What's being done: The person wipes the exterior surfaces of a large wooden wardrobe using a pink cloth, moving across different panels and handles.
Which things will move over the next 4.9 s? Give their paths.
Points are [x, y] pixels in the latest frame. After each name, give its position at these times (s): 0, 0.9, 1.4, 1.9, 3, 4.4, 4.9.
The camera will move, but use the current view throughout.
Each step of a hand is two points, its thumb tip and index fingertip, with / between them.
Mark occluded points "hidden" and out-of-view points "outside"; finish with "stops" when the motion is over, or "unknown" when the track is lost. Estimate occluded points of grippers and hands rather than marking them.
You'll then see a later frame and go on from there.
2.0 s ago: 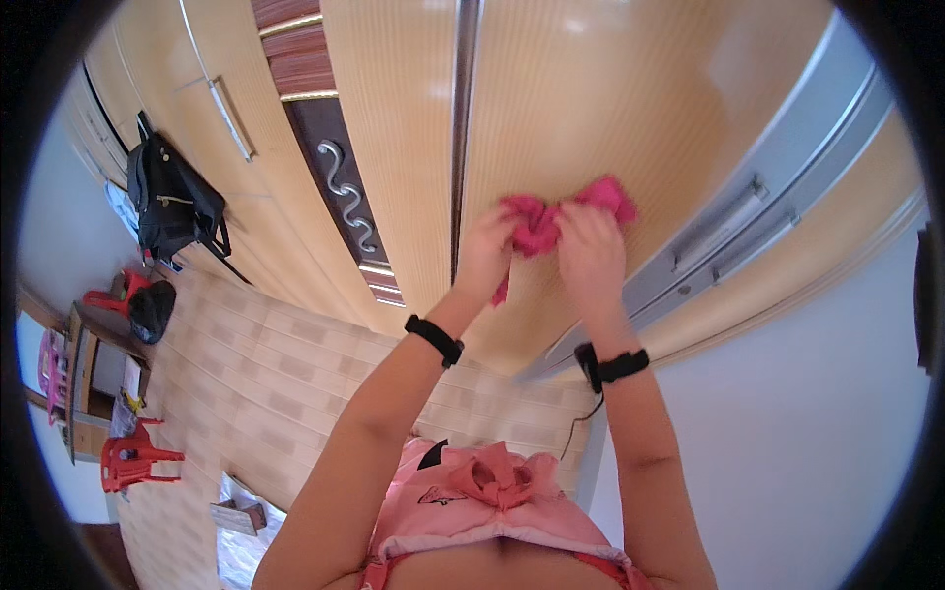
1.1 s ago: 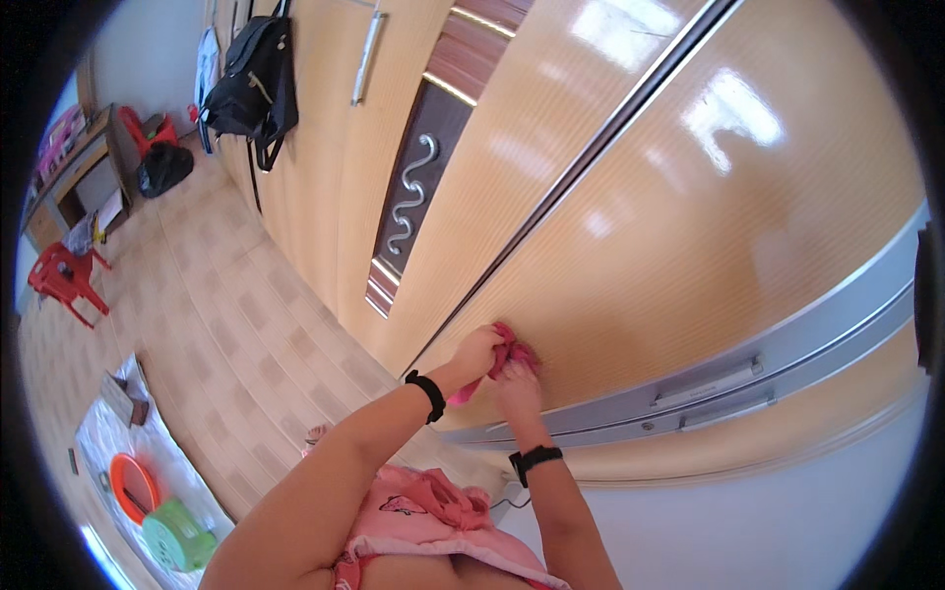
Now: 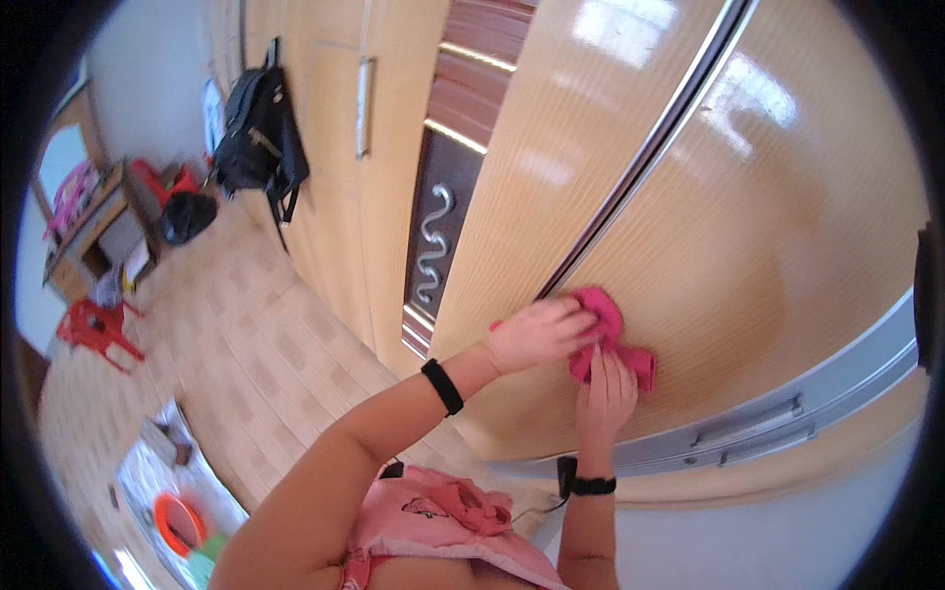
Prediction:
pink cloth: [602, 336] [495, 376] [474, 403] [531, 379] [616, 370] [726, 373] [734, 436]
left hand: [568, 346]/[594, 336] [469, 381]/[488, 375] [470, 407]/[488, 398] [524, 372]/[547, 363] [561, 359]/[589, 357] [704, 390]/[730, 382] [707, 446]/[738, 456]
right hand: [590, 375]/[597, 348] [490, 399]/[494, 383] [471, 409]/[472, 400] [539, 388]/[540, 373] [598, 401]/[606, 380] [680, 395]/[698, 391] [683, 452]/[720, 446]

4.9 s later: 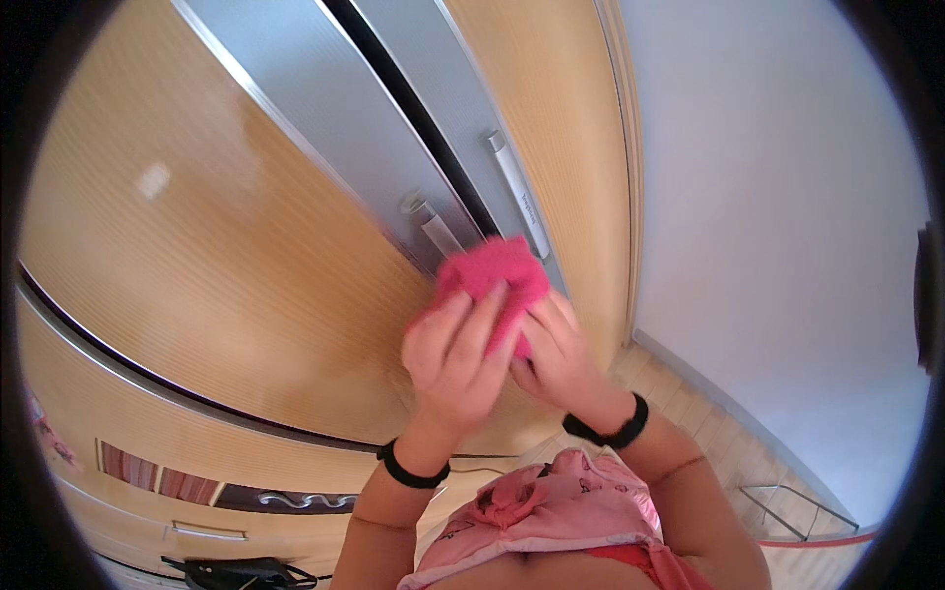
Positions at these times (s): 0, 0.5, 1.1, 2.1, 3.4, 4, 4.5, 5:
pink cloth: [490, 283] [508, 284] [467, 171] [509, 266] [444, 391] [490, 380] [540, 330] [556, 249]
left hand: [488, 337]/[504, 300] [523, 327]/[524, 287] [503, 214]/[485, 164] [532, 292]/[519, 262] [410, 425]/[405, 416] [455, 409]/[458, 404] [548, 375]/[546, 370] [561, 276]/[550, 263]
right hand: [509, 343]/[500, 305] [518, 341]/[520, 291] [481, 257]/[481, 233] [535, 320]/[534, 301] [464, 404]/[438, 385] [528, 383]/[498, 370] [563, 331]/[545, 320] [598, 247]/[577, 232]

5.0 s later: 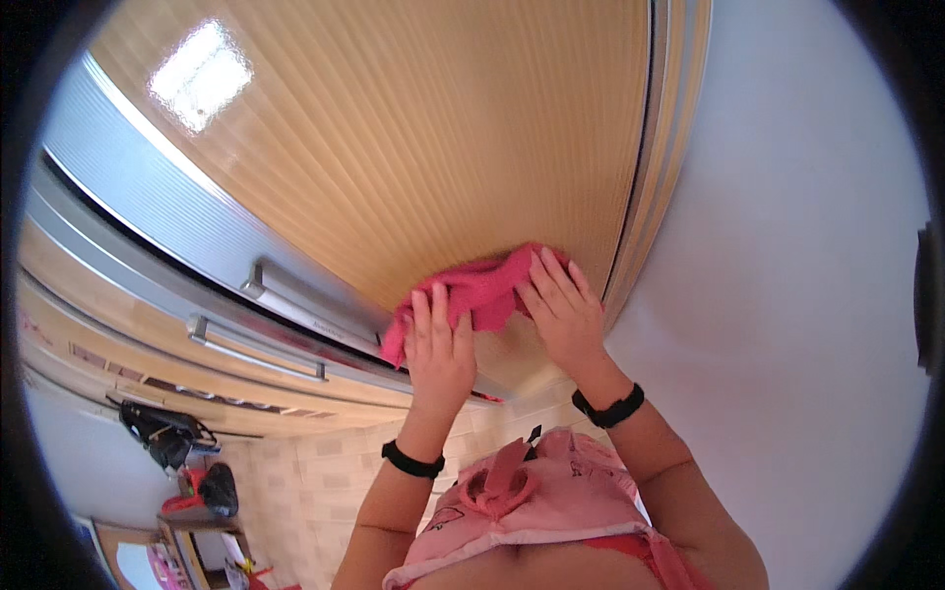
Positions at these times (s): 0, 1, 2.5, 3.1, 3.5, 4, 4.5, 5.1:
pink cloth: [478, 292] [497, 310] [476, 326] [458, 323] [461, 322] [500, 260] [512, 84] hidden
left hand: [466, 327]/[459, 308] [476, 349]/[471, 325] [467, 358]/[460, 347] [471, 366]/[451, 336] [478, 366]/[455, 338] [537, 312]/[515, 275] [492, 184]/[471, 147] unknown
right hand: [533, 310]/[517, 282] [539, 324]/[527, 297] [496, 344]/[479, 321] [467, 353]/[448, 321] [466, 350]/[445, 320] [549, 256]/[540, 240] [624, 97]/[613, 36] unknown

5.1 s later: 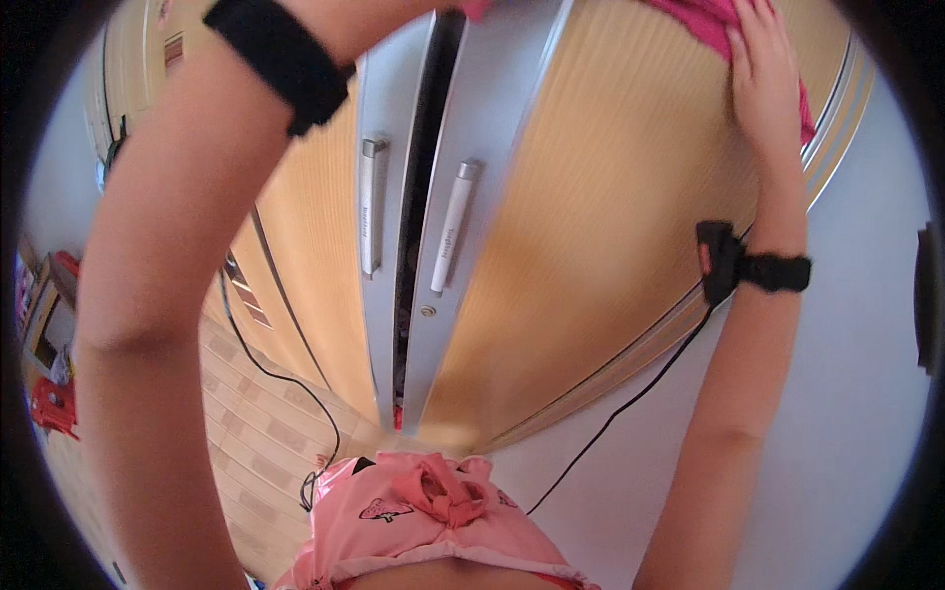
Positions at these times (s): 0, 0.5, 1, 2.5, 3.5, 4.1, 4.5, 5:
pink cloth: [703, 21] outside outside [643, 268] [616, 219] [545, 310] [586, 207] [713, 35]

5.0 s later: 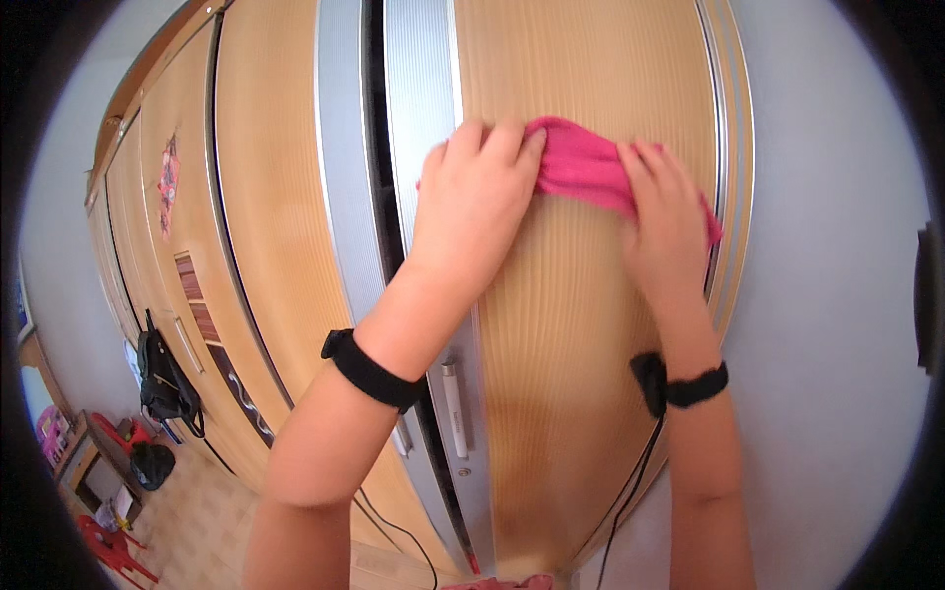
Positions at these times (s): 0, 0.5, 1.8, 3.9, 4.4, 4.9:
pink cloth: [582, 167] [612, 190] [286, 83] [326, 310] [332, 341] [370, 457]
left hand: [510, 188]/[541, 140] [563, 217]/[601, 175] [227, 101]/[239, 62] [279, 259]/[278, 231] [292, 345]/[299, 322] [350, 476]/[353, 470]
right hand: [627, 193]/[624, 153] [632, 233]/[619, 187] [291, 7]/outside [332, 265]/[312, 233] [358, 349]/[344, 319] [394, 465]/[376, 450]

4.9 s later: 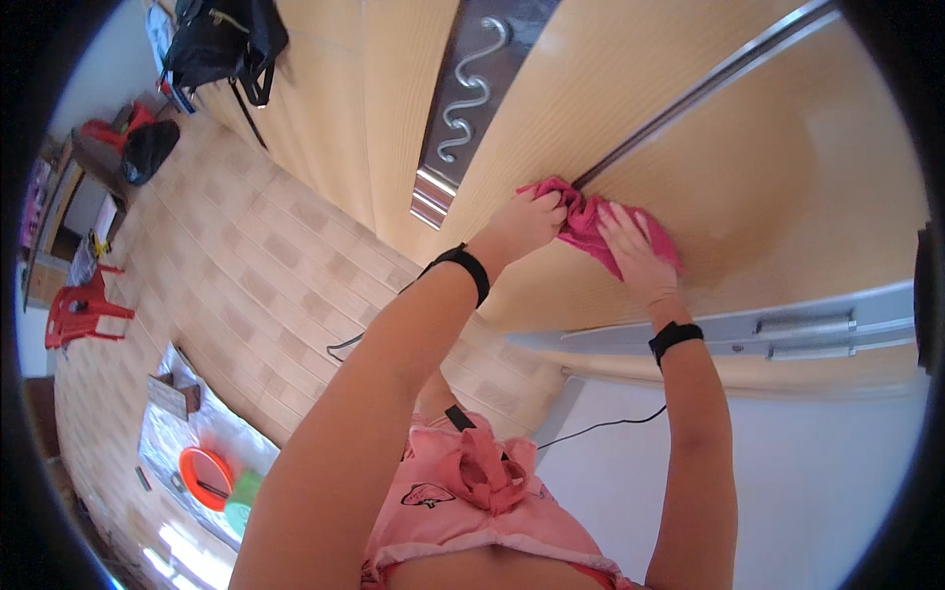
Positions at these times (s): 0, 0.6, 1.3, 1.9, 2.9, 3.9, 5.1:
pink cloth: [591, 221] [507, 279] [564, 259] [733, 221] [599, 50] outside outside
left hand: [547, 230]/[552, 223] [487, 301]/[490, 295] [529, 309]/[541, 294] [679, 220]/[711, 201] [555, 54]/[584, 29] outside outside
right hand: [617, 250]/[602, 218] [533, 285]/[519, 268] [599, 271]/[579, 245] [737, 257]/[766, 246] [577, 113]/[583, 80] [617, 54]/[624, 4] outside

